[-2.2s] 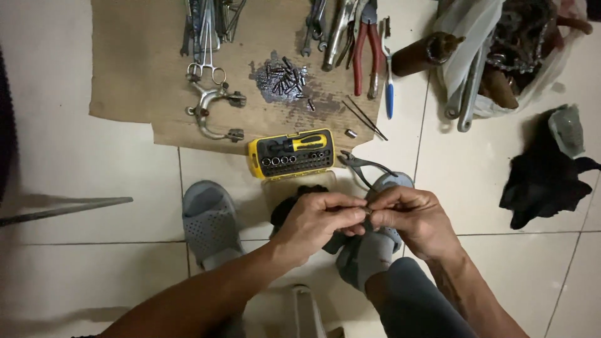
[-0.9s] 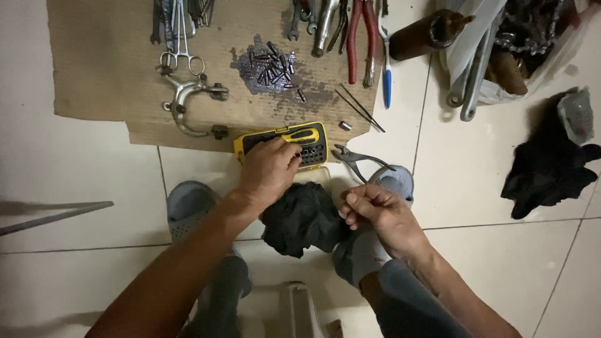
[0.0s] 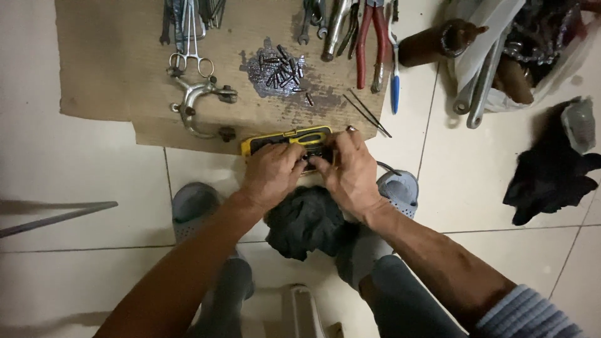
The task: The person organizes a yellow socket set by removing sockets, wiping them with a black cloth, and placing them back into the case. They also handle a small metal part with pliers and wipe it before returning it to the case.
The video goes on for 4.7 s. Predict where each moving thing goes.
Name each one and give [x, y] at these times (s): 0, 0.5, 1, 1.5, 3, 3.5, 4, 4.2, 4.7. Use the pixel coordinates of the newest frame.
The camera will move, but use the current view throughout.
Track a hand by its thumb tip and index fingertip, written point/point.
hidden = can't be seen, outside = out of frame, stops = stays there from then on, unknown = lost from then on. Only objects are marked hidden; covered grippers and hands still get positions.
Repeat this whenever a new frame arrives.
yellow socket set case with clear lid: [287, 152] [288, 153] [289, 152] [290, 160] [286, 172] [283, 174] [281, 177] [282, 179] [286, 190]
left hand: [307, 163]/[299, 156] [303, 162]/[300, 155] [295, 163]/[292, 131] [301, 175]/[287, 140] [300, 183]/[287, 158] [298, 177]/[284, 161] [296, 192]/[280, 170] [300, 192]/[278, 171] [305, 195]/[287, 178]
right hand: [311, 162]/[330, 148] [308, 161]/[312, 154] [305, 165]/[313, 160] [306, 173]/[314, 170] [296, 171]/[297, 180] [300, 175]/[321, 141] [292, 180]/[301, 136] [292, 182]/[301, 139] [292, 193]/[298, 150]

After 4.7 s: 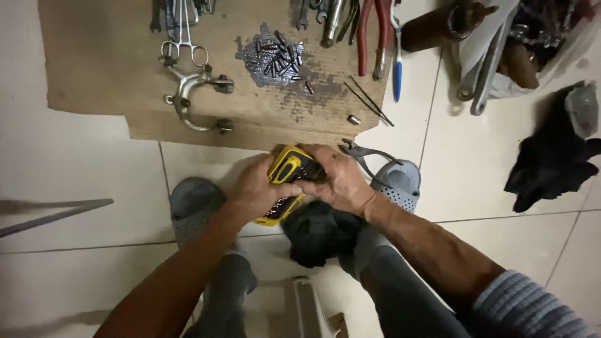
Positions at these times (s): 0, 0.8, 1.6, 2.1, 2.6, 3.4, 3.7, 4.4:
yellow socket set case with clear lid: [286, 184] [282, 172] [282, 174] [284, 175] [284, 175] [286, 176] [287, 177] [291, 182]
small chrome socket: [354, 120] [351, 121] [288, 179] [288, 181] [288, 183] hidden hidden hidden
left hand: [305, 189]/[286, 171] [289, 186]/[275, 144] [285, 188]/[271, 149] [284, 187]/[274, 150] [281, 183]/[272, 150] [295, 194]/[274, 160] [305, 191]/[281, 159] [308, 199]/[292, 165]
right hand: [292, 187]/[298, 143] [348, 126]/[356, 119] [287, 183]/[295, 180] [291, 180]/[304, 168] [292, 183]/[303, 171] [292, 186]/[312, 137] [294, 190]/[298, 132] [291, 192]/[302, 135]

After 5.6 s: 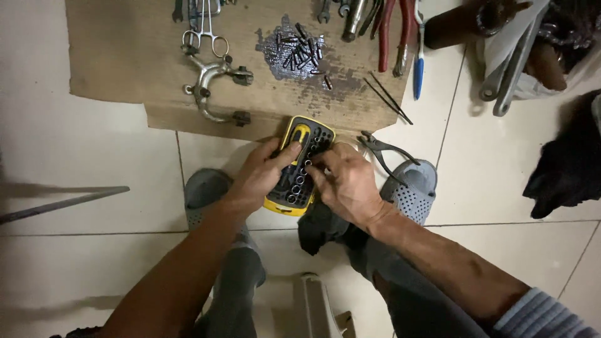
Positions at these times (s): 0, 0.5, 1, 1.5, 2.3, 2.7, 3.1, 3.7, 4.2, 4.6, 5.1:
yellow socket set case with clear lid: [299, 166] [301, 167] [300, 168] [301, 169] [300, 168] [299, 171] [301, 180] [303, 186] [298, 182] [304, 159] [311, 155]
left hand: [308, 142]/[305, 153] [308, 143]/[303, 153] [311, 160]/[298, 157] [311, 156]/[297, 157] [306, 150]/[296, 156] [312, 167]/[293, 157] [317, 196]/[304, 170] [317, 200]/[302, 173] [314, 185]/[301, 153] [293, 172]/[292, 146] [296, 165]/[287, 138]
right hand: [309, 168]/[316, 165] [310, 168]/[316, 166] [305, 169]/[312, 167] [307, 169]/[311, 171] [314, 172]/[314, 179] [307, 171]/[335, 148] [306, 192]/[315, 119] [312, 192]/[318, 150] [316, 184]/[310, 144] [325, 170]/[329, 138] [327, 161]/[337, 136]

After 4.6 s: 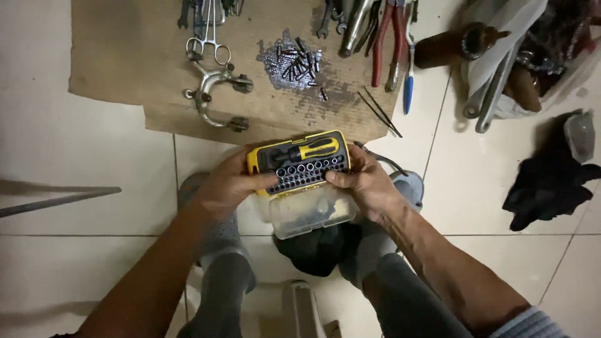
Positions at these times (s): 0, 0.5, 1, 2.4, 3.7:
yellow socket set case with clear lid: [300, 164] [306, 161] [310, 157] [297, 155] [291, 175]
black cloth: [317, 247] [317, 247] [317, 247] [317, 247] [333, 261]
left hand: [289, 177]/[289, 152] [292, 170]/[283, 144] [297, 167]/[290, 143] [267, 151]/[261, 136] [240, 223]/[239, 211]
right hand: [319, 175]/[323, 146] [321, 167]/[331, 144] [322, 162]/[335, 143] [329, 173]/[336, 149] [377, 277]/[355, 258]

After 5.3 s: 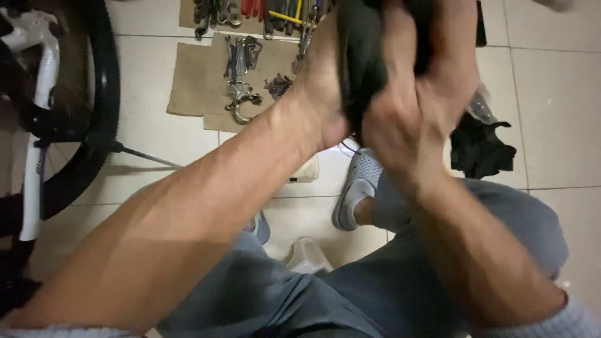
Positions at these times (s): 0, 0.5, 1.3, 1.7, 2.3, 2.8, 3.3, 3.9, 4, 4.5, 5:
black cloth: [371, 56] [409, 56] [327, 157] [317, 135] stops
dark screwdriver bit: [299, 98] [299, 98] [299, 98] [299, 98] [302, 96] [293, 99] [293, 108] [295, 155] [290, 154] [279, 149] hidden
left hand: [360, 4]/[386, 26] outside [261, 126]/[254, 127] [267, 141]/[261, 144] [271, 143]/[269, 147] [280, 99]/[289, 106] [287, 104]/[292, 111] [270, 150]/[266, 151] stops
right hand: [400, 8]/outside outside [335, 144]/[341, 141] [317, 114]/[317, 110] [302, 100]/[304, 95] [296, 96]/[298, 90] [298, 106]/[298, 104] [298, 158]/[298, 155] [291, 157]/[292, 154] [280, 150]/[280, 148] [277, 150]/[277, 151]

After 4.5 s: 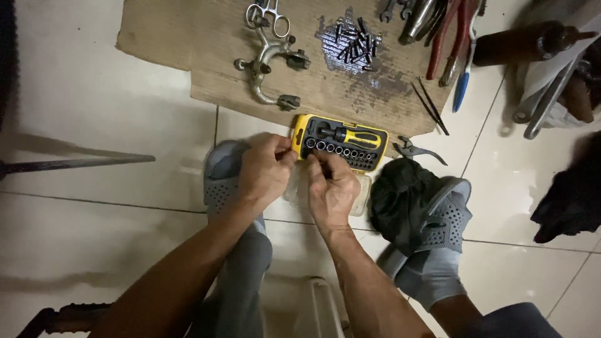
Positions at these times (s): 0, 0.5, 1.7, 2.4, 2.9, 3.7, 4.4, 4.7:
small bunch of dark screwdriver bits: hidden hidden [371, 69] [369, 59] [375, 47] [384, 47] [345, 148] [323, 163]
left hand: [297, 152]/[292, 144] [299, 150]/[291, 147] [301, 141]/[288, 142] [301, 148]/[288, 142] [298, 149]/[289, 145] [297, 151]/[288, 146] [291, 148]/[287, 144] [292, 148]/[290, 144]
right hand: [312, 158]/[313, 156] [307, 155]/[306, 158] [372, 81]/[375, 78] [362, 69]/[367, 66] [377, 63]/[375, 50] [386, 53]/[391, 44] [353, 148]/[350, 142] [322, 166]/[322, 162]

